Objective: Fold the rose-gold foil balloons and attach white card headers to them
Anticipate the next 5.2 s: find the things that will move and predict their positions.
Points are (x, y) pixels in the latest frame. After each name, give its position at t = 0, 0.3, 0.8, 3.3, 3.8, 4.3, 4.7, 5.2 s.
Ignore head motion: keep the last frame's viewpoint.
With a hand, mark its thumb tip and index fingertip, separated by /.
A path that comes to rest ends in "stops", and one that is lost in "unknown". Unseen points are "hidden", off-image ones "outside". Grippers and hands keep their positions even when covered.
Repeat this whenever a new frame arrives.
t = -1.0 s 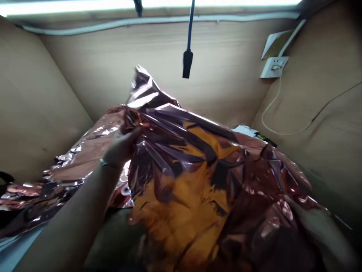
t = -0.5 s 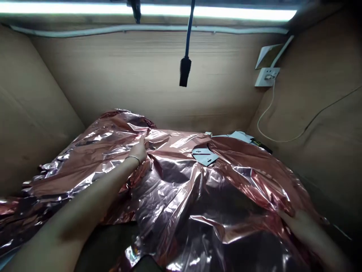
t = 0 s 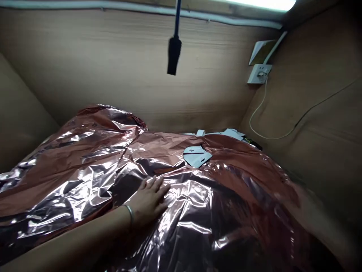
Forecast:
rose-gold foil balloon: (201, 204) (201, 211) (199, 212) (165, 214) (156, 211) (156, 215) (156, 226) (160, 211)
left hand: (169, 202)/(171, 184) (178, 213)/(181, 193) (179, 212)/(181, 192) outside/(153, 246) (152, 263)/(151, 256) outside/(151, 261) outside outside

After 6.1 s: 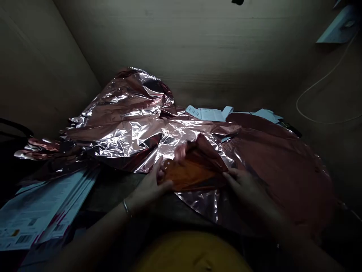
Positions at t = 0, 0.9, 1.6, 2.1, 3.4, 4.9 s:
rose-gold foil balloon: (193, 165) (199, 163) (201, 194) (197, 202) (189, 180) (192, 180)
left hand: (172, 176)/(167, 158) (178, 182)/(188, 180) (222, 208)/(236, 195) (220, 210)/(234, 195) (168, 164)/(167, 166) (167, 189)/(175, 181)
right hand: (223, 174)/(220, 178) (224, 177)/(223, 167) (243, 228)/(223, 213) (241, 233)/(232, 236) (214, 170)/(216, 175) (224, 202)/(204, 184)

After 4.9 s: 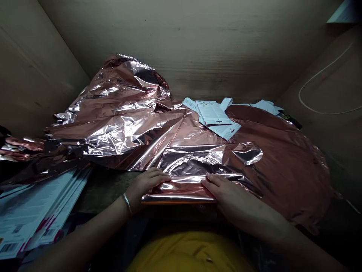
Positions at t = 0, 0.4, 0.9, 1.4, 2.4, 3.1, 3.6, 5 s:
rose-gold foil balloon: (189, 178) (202, 182) (200, 170) (196, 167) (195, 162) (197, 197) (187, 211) (185, 177)
left hand: (164, 188)/(172, 179) (162, 184)/(168, 182) (162, 175)/(162, 169) (168, 168)/(170, 159) (177, 180)/(180, 166) (194, 188)/(205, 181) (178, 204)/(186, 188) (178, 141)/(173, 134)
right hand: (223, 199)/(202, 181) (249, 196)/(237, 182) (237, 177)/(235, 176) (233, 166)/(232, 169) (208, 166)/(212, 150) (208, 200)/(192, 187) (197, 206)/(183, 201) (186, 178)/(184, 161)

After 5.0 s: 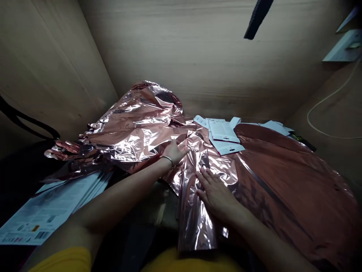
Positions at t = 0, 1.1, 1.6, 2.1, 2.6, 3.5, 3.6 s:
rose-gold foil balloon: (196, 189) (203, 195) (199, 170) (202, 169) (205, 173) (212, 195) (212, 190)
left hand: (191, 153)/(186, 147) (185, 205)/(198, 194) (186, 183)/(185, 184) (191, 181)/(190, 169) (195, 201)/(205, 174) (199, 201)/(204, 196) (198, 196)/(201, 194)
right hand: (197, 190)/(195, 173) (213, 197)/(202, 187) (212, 183)/(210, 189) (214, 185)/(215, 183) (216, 197)/(208, 174) (223, 207)/(214, 196) (224, 202)/(217, 195)

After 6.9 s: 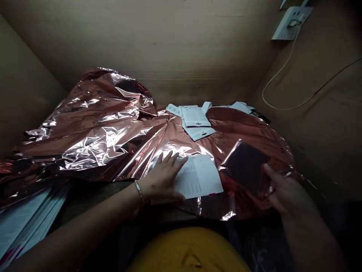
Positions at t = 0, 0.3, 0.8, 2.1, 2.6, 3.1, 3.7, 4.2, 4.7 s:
rose-gold foil balloon: (248, 168) (208, 175) (200, 174) (220, 177) (218, 177) (212, 171) (200, 170) (198, 170) hidden
white card sleeve: (189, 177) (182, 177) (170, 175) (181, 171) (183, 171) (181, 170) (176, 166) (180, 169) (181, 171)
left hand: (183, 205)/(185, 161) (186, 203)/(189, 161) (187, 201)/(193, 166) (175, 193)/(191, 156) (178, 194)/(194, 158) (180, 193)/(193, 154) (178, 191)/(190, 152) (180, 192)/(192, 153) (183, 192)/(198, 155)
right hand: (261, 163)/(259, 159) (211, 163)/(208, 160) (205, 163)/(205, 165) (221, 170)/(214, 167) (204, 177)/(197, 167) (217, 174)/(222, 182) (203, 173)/(210, 182) (193, 175)/(198, 181) (191, 173)/(192, 178)

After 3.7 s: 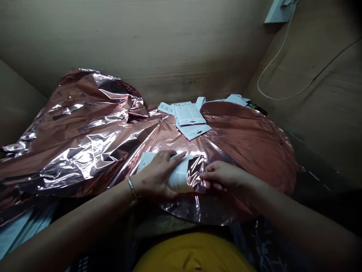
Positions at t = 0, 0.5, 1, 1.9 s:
white card sleeve: (171, 172) (175, 176) (177, 178) (196, 189)
left hand: (175, 199)/(185, 156) (177, 201)/(187, 157) (180, 200)/(193, 159) (194, 179)/(197, 164)
right hand: (201, 177)/(209, 187) (190, 180)/(196, 186) (187, 178)/(189, 183) (202, 187)/(200, 169)

